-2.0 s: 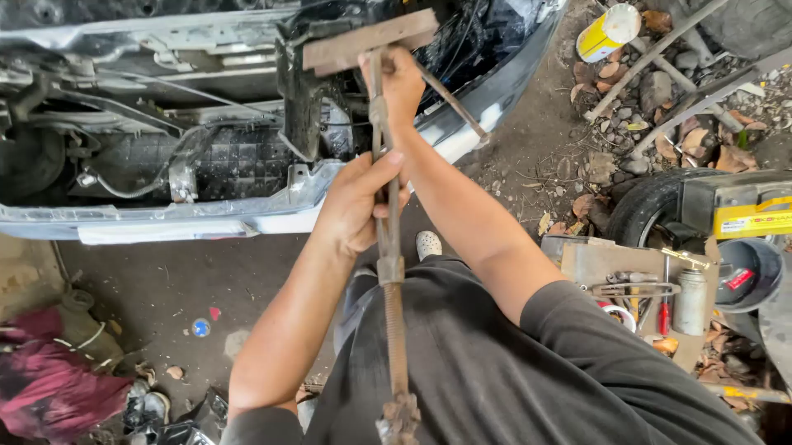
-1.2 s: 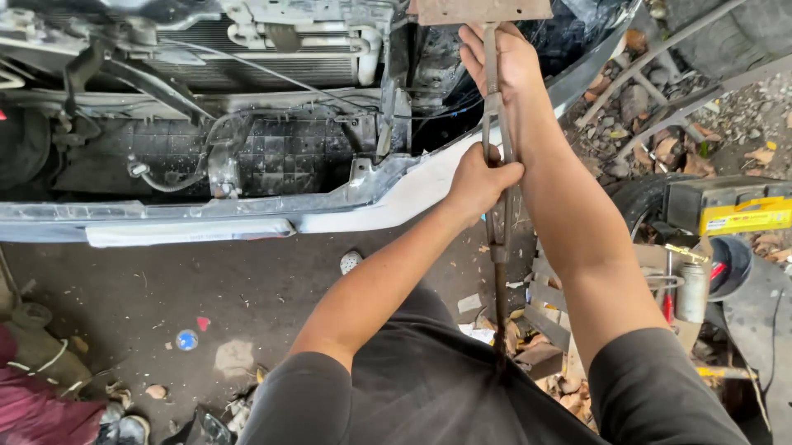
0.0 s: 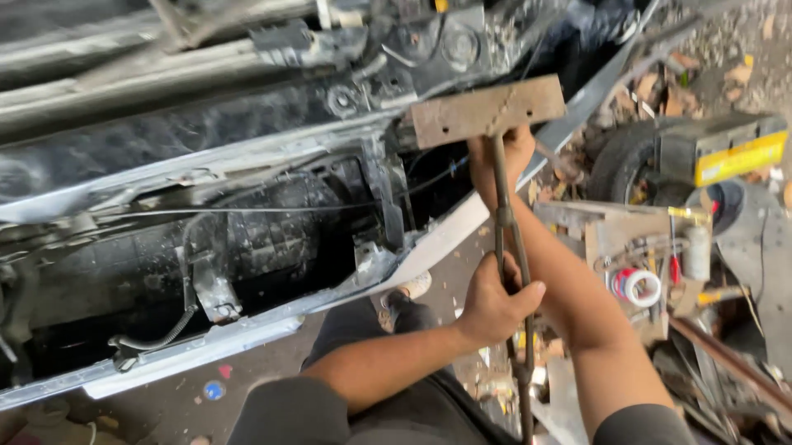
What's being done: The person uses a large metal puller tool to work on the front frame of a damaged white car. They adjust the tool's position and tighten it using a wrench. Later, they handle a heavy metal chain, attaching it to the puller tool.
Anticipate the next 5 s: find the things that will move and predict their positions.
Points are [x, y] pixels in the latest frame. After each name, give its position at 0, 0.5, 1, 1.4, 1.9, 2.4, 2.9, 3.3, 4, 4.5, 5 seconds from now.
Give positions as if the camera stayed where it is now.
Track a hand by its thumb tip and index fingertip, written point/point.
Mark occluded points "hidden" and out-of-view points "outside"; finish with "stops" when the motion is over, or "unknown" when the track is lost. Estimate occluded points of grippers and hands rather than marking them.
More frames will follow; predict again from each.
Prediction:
rusty turnbuckle puller tool with flat plate: [506, 227] [570, 193] [496, 286] [476, 247] [476, 250] [484, 251] [494, 258] stops
left hand: [539, 286]/[514, 279] [569, 253]/[552, 233] [524, 336]/[519, 312] [504, 300]/[486, 293] [503, 296]/[482, 293] [514, 300]/[494, 300] [525, 308]/[511, 309] [524, 307]/[505, 315] [521, 312]/[499, 325] [526, 308]/[505, 322] [525, 309]/[508, 323]
right hand: [472, 127]/[488, 123] [526, 177]/[541, 176] [491, 178]/[500, 169] [445, 153]/[456, 157] [455, 162]/[462, 170] [454, 160]/[461, 162] [451, 174]/[446, 171] [472, 164]/[458, 168] [479, 173]/[456, 176] [471, 171]/[455, 177] [470, 162]/[452, 169]

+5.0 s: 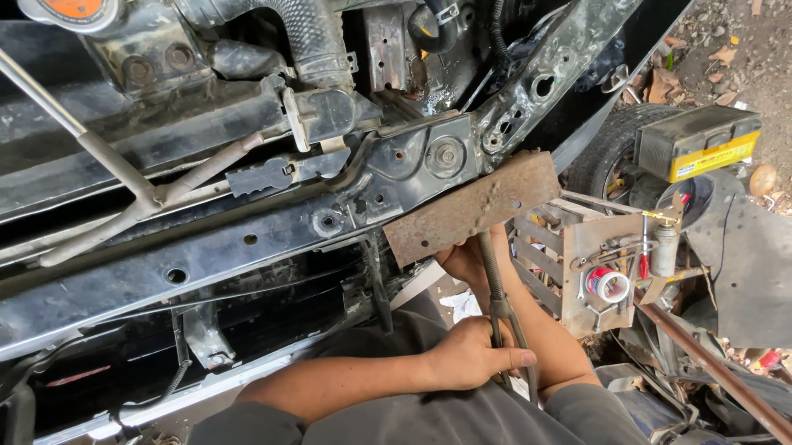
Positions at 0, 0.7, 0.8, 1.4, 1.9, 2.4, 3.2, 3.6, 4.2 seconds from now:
rusty turnbuckle puller tool with flat plate: [500, 309] [498, 305] [497, 308] [497, 298] [493, 293] [465, 249] [427, 193] [420, 213] [363, 168]
left hand: [530, 356]/[513, 366] [530, 353]/[517, 362] [528, 353]/[515, 363] [528, 347]/[512, 356] [527, 342]/[513, 351] [501, 297]/[493, 303] [474, 273]/[457, 251] [468, 286]/[459, 277] [430, 285]/[419, 280]
right hand: [477, 200]/[458, 207] [471, 195]/[442, 198] [473, 197]/[457, 196] [471, 196]/[459, 197] [463, 192]/[440, 195] [516, 331]/[481, 336] [465, 312]/[457, 299] [464, 325]/[456, 302] [476, 312]/[467, 291]

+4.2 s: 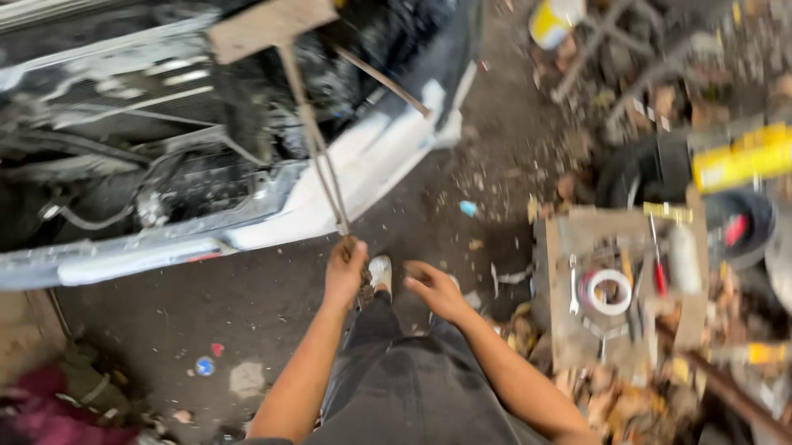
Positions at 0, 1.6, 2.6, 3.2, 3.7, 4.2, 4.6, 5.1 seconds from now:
rusty turnbuckle puller tool with flat plate: [313, 136] [282, 109] [238, 122] [232, 109] [223, 106] [215, 117] [225, 136] [230, 135]
T-handle socket wrench: hidden hidden [306, 149] [263, 120] [262, 107] [268, 121] [253, 154] [221, 134]
left hand: [360, 244]/[357, 244] outside [297, 208]/[302, 219] [255, 182]/[269, 197] [265, 192]/[274, 206] [269, 200]/[276, 213] [270, 226]/[292, 237] [263, 219]/[263, 198]
right hand: [408, 280]/[408, 263] [332, 214]/[343, 197] [329, 207]/[332, 182] [274, 151]/[273, 118] [280, 151]/[267, 117] [281, 140]/[269, 124] [301, 155]/[281, 182] [298, 175]/[270, 189]

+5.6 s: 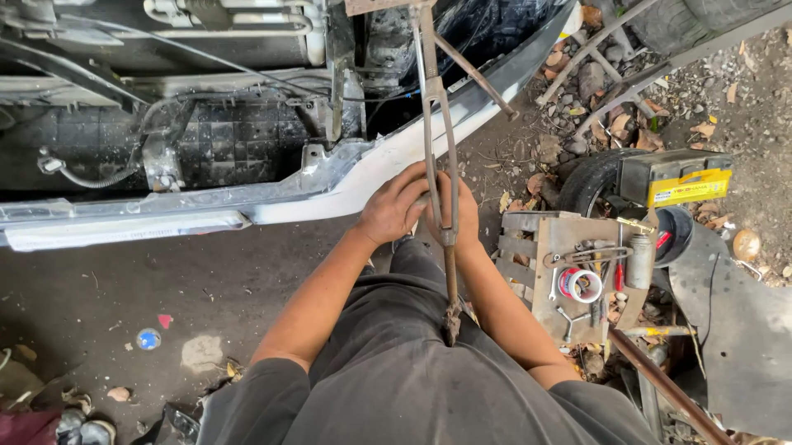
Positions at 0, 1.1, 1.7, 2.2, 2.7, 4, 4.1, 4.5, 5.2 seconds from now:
T-handle socket wrench: [424, 105] [437, 131] [436, 128] [422, 149] [424, 143] [424, 139] [427, 136] stops
left hand: [425, 205]/[430, 184] [441, 135]/[453, 140] [428, 70]/[428, 52] [397, 14]/[405, 8] [400, 10]/[409, 7] [401, 0]/[416, 3] outside/[417, 1] outside outside
right hand: [432, 195]/[435, 170] [451, 157]/[438, 168] [454, 163]/[431, 174] [432, 179]/[429, 165] [443, 173]/[423, 169] [451, 171]/[430, 166] [456, 165]/[440, 165] [431, 173]/[431, 158] [449, 161]/[435, 162]

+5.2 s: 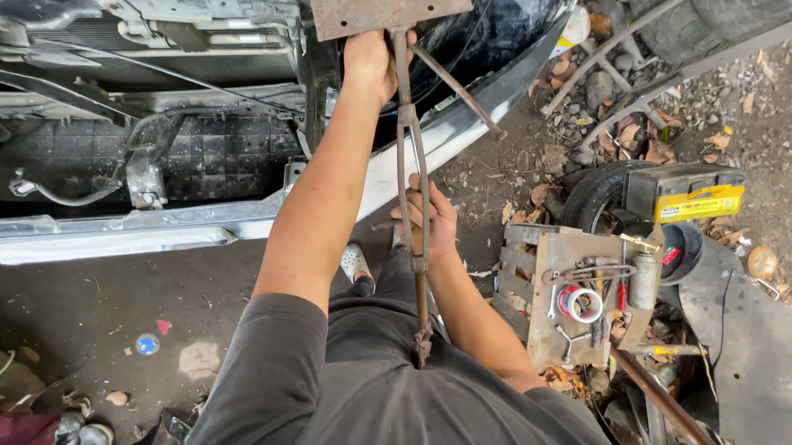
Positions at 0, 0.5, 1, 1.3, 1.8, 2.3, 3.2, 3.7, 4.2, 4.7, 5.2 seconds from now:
rusty turnbuckle puller tool with flat plate: [410, 141] [406, 140] [409, 141] [407, 139] [410, 145] [411, 145] [414, 143] [413, 144] [414, 144] [416, 146] [427, 145]
T-handle socket wrench: [411, 151] [411, 152] [412, 151] [415, 146] [410, 152] [414, 152] [419, 151] [419, 155] [420, 150] [418, 151] [425, 160]
left hand: [387, 17]/[399, 21] [383, 11]/[402, 14] [393, 21]/[407, 20] [386, 14]/[399, 17] [384, 17]/[397, 18] [386, 21]/[400, 25] [394, 19]/[404, 21] [401, 19]/[410, 16] [402, 18]/[412, 19] [400, 28]/[410, 25] [409, 42]/[429, 54]
right hand: [433, 181]/[418, 183] [439, 179]/[419, 176] [435, 183]/[410, 177] [420, 185]/[426, 164] [430, 185]/[420, 195] [430, 188]/[417, 175] [419, 192]/[421, 175] [418, 195]/[422, 177] [421, 193]/[416, 180] [419, 194]/[421, 175] [436, 198]/[420, 188]

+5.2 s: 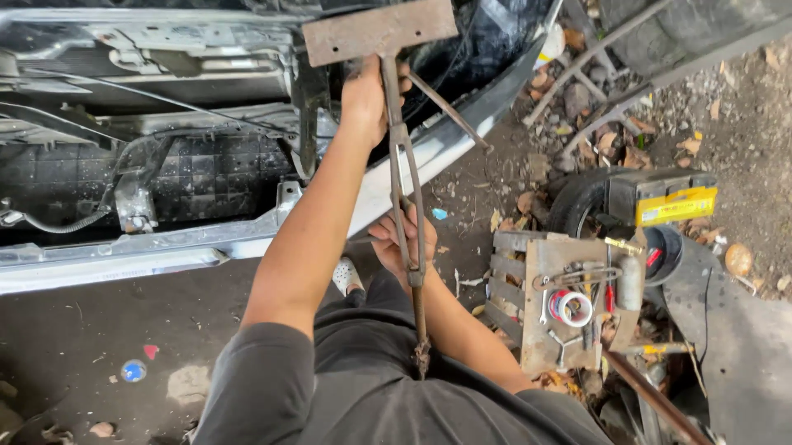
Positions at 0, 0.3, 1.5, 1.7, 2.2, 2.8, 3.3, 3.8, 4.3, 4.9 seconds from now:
rusty turnbuckle puller tool with flat plate: [402, 156] [421, 157] hidden hidden [437, 194] stops
T-handle socket wrench: [402, 171] [393, 181] [597, 326] [587, 322] [592, 290] [592, 290] hidden hidden hidden hidden
small silver open-end wrench: [544, 304] [544, 304] [544, 304] [544, 304] [551, 301] [540, 312] [522, 224] [406, 92] [449, 93] hidden
left hand: [376, 59]/[396, 69] [432, 235]/[392, 182] [475, 293]/[470, 265] [533, 321]/[529, 287] [556, 354]/[540, 328] [546, 326]/[530, 304] [502, 220]/[483, 203] [357, 109]/[346, 101] [418, 101]/[396, 96] [429, 107]/[411, 99]
right hand: [415, 207]/[398, 198] [402, 208]/[390, 198] [608, 357]/[601, 355] [601, 358]/[601, 361] [546, 318]/[553, 317] [540, 327]/[541, 330] [549, 242]/[540, 234] [458, 90]/[450, 84] [477, 90]/[468, 82] [435, 139]/[421, 123]

